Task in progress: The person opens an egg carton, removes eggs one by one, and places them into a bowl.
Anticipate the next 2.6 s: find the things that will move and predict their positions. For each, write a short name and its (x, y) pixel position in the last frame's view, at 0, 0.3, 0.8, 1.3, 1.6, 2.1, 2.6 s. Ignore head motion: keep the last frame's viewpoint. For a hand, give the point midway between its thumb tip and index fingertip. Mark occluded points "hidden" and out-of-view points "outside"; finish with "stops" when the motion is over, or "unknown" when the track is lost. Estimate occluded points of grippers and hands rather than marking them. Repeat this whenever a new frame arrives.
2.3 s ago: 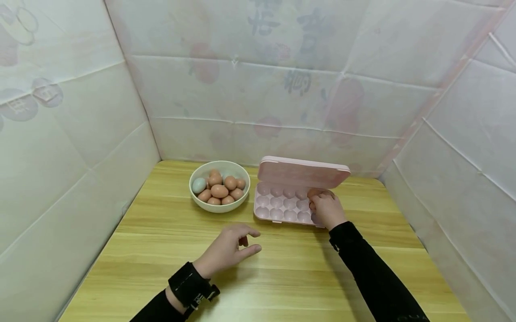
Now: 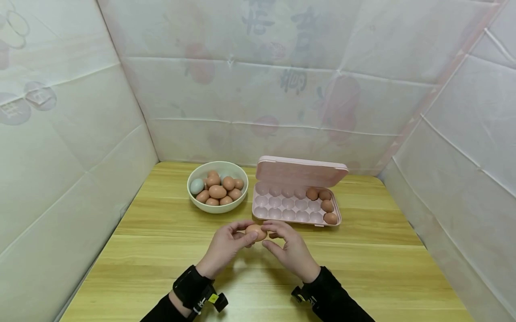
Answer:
brown egg: (256, 233) (246, 225) (228, 197) (234, 194) (234, 194) (234, 194) hidden
left hand: (251, 230) (243, 224) (228, 197) stops
right hand: (259, 239) (263, 238) (270, 238) (279, 236) (283, 234) (303, 211) unknown

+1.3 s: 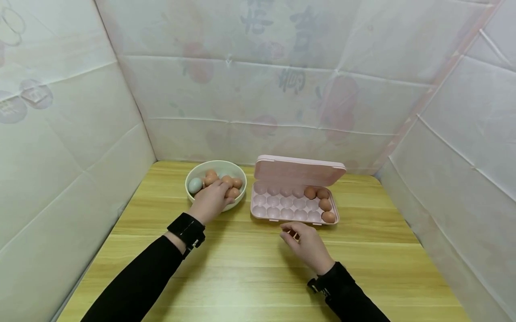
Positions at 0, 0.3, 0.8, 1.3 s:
right hand: (278, 234) (281, 233) (302, 210) unknown

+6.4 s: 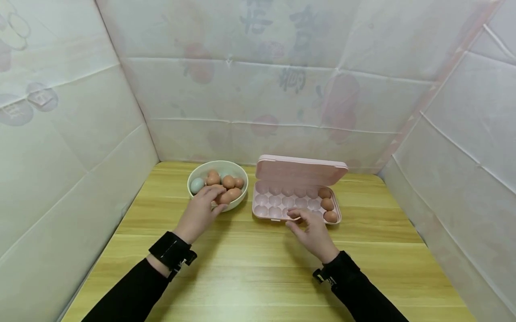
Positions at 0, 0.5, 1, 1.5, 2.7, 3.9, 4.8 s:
brown egg: (331, 216) (330, 216) (329, 216) (328, 216) (328, 216) (321, 209) (270, 232)
left hand: (221, 201) (215, 198) (218, 197) (218, 198) (244, 229) (248, 234) (267, 235)
right hand: (285, 222) (308, 211) (322, 208) (330, 209) (328, 216) (324, 205) (272, 227)

